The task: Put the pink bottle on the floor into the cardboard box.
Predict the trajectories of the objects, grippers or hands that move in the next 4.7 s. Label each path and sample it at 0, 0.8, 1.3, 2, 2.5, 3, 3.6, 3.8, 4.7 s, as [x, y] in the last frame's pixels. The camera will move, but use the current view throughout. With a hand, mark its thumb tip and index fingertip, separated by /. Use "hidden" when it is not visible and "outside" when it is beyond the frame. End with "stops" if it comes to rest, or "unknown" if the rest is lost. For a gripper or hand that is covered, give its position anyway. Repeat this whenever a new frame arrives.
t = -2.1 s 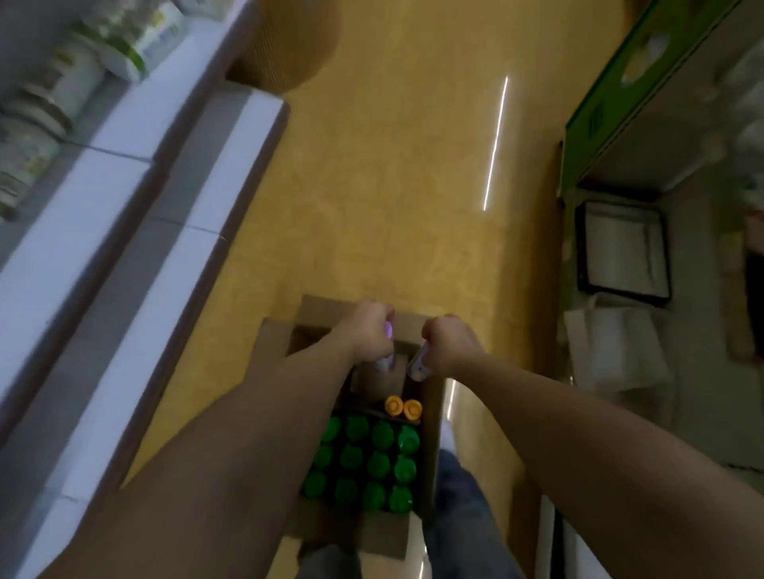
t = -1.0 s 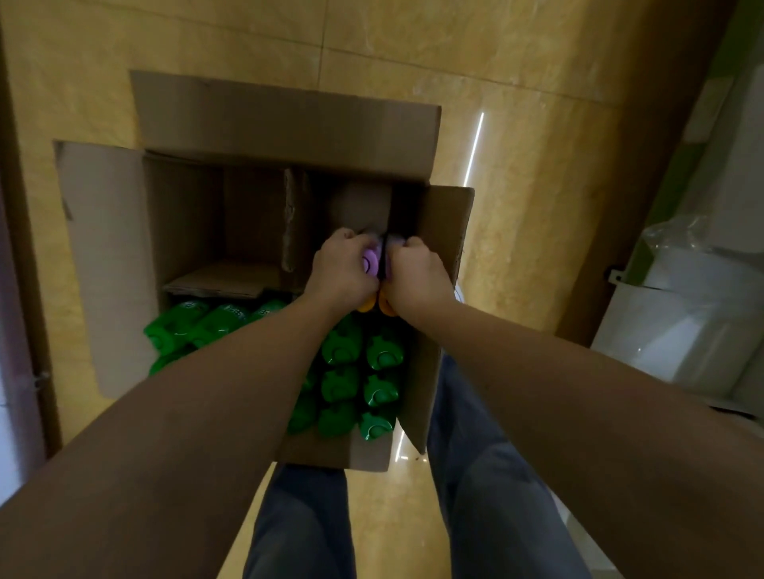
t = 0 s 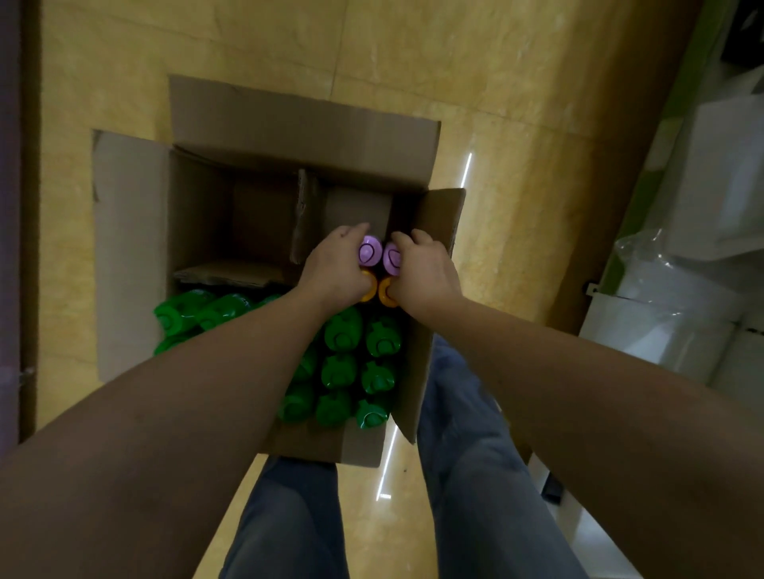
purple-capped bottle: [370, 251] outside stops
purple-capped bottle: [392, 257] outside stops

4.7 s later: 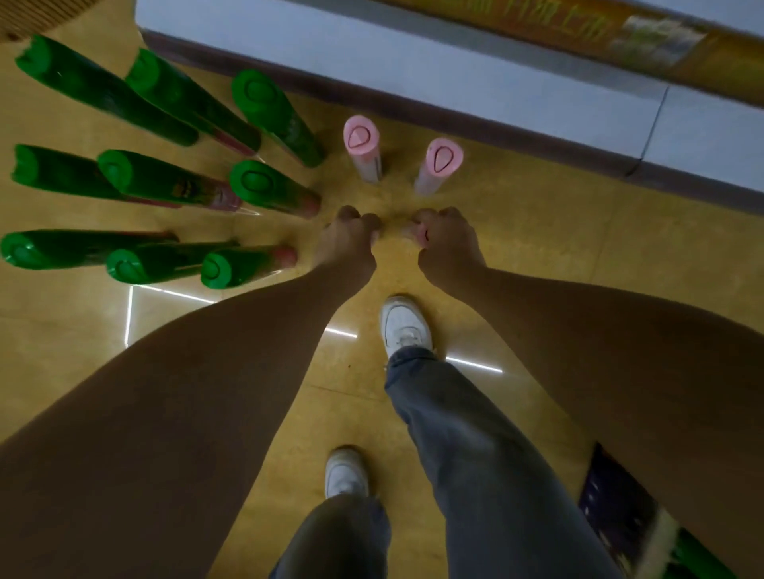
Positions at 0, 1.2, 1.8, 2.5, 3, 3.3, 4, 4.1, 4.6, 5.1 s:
pink bottle: [375, 235] hidden hidden hidden hidden hidden outside outside outside outside
pink bottle: [417, 234] hidden hidden hidden hidden hidden outside outside hidden hidden

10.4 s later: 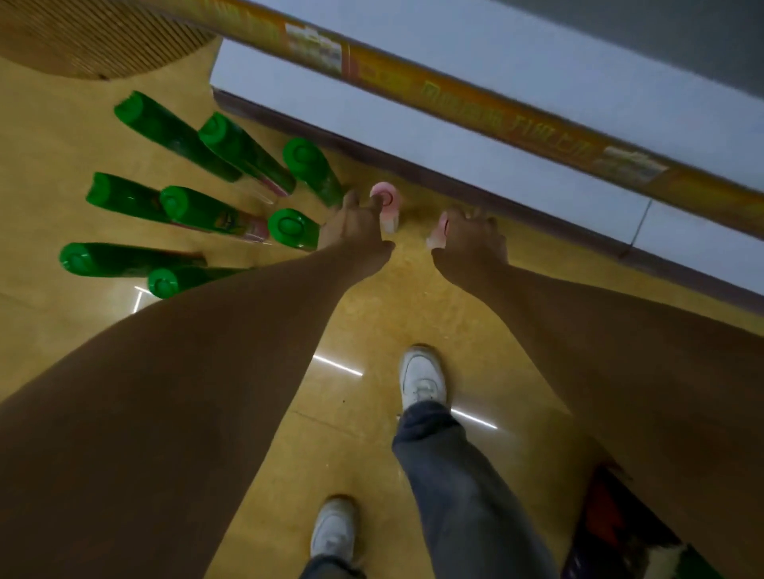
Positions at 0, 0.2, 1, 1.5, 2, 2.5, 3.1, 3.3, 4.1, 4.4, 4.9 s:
pink bottle: [386, 205] [399, 210] [397, 244] hidden hidden hidden hidden hidden hidden hidden hidden
pink bottle: [438, 232] [438, 234] [446, 251] hidden hidden hidden hidden hidden hidden hidden outside
left hand: [389, 246]/[377, 195] [399, 228]/[396, 175] [388, 215]/[402, 204] unknown
right hand: [446, 246]/[448, 230] [442, 237]/[447, 219] [463, 248]/[454, 226] unknown

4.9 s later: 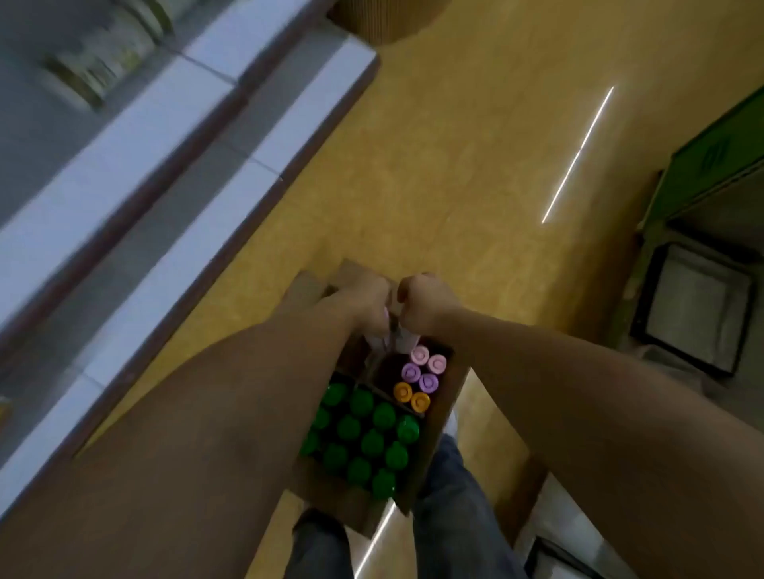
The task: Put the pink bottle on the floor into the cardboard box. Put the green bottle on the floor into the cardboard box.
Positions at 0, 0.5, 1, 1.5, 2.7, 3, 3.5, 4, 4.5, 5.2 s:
pink bottle: [380, 335] [387, 356] [391, 379] hidden [369, 405] [369, 405] hidden hidden hidden hidden
pink bottle: [405, 335] [394, 344] hidden hidden [376, 387] [376, 387] hidden hidden hidden hidden
left hand: [389, 327]/[381, 316] [385, 365]/[381, 362] [391, 383]/[386, 379] [393, 392]/[385, 383] [329, 249]/[308, 204] [320, 152]/[295, 75] unknown
right hand: [400, 309]/[407, 303] [396, 348]/[394, 340] [392, 367]/[389, 361] [391, 383]/[385, 368] [325, 266]/[333, 213] [318, 202]/[343, 120] unknown

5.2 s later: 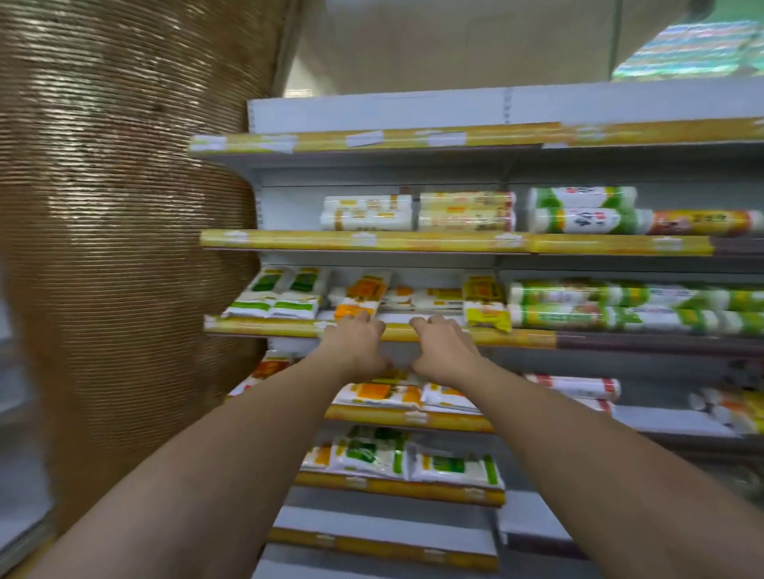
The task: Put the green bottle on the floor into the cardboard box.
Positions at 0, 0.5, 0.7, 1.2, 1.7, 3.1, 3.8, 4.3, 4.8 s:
green bottle with pink label: hidden hidden outside outside outside outside [188, 456] [209, 400] [325, 414]
green bottle with pink label: hidden hidden outside outside outside outside [234, 436] [253, 394] [353, 424]
left hand: [396, 358]/[380, 326] [263, 395]/[250, 375] [242, 415]/[230, 399] [233, 499]/[218, 487] outside outside [194, 430]/[197, 419] [218, 375]/[227, 365] [335, 394]/[348, 384]
right hand: [408, 358]/[413, 321] [277, 409]/[282, 377] [255, 429]/[259, 405] [250, 504]/[253, 495] outside outside [231, 422]/[228, 414] [252, 371]/[256, 363] [354, 396]/[365, 389]

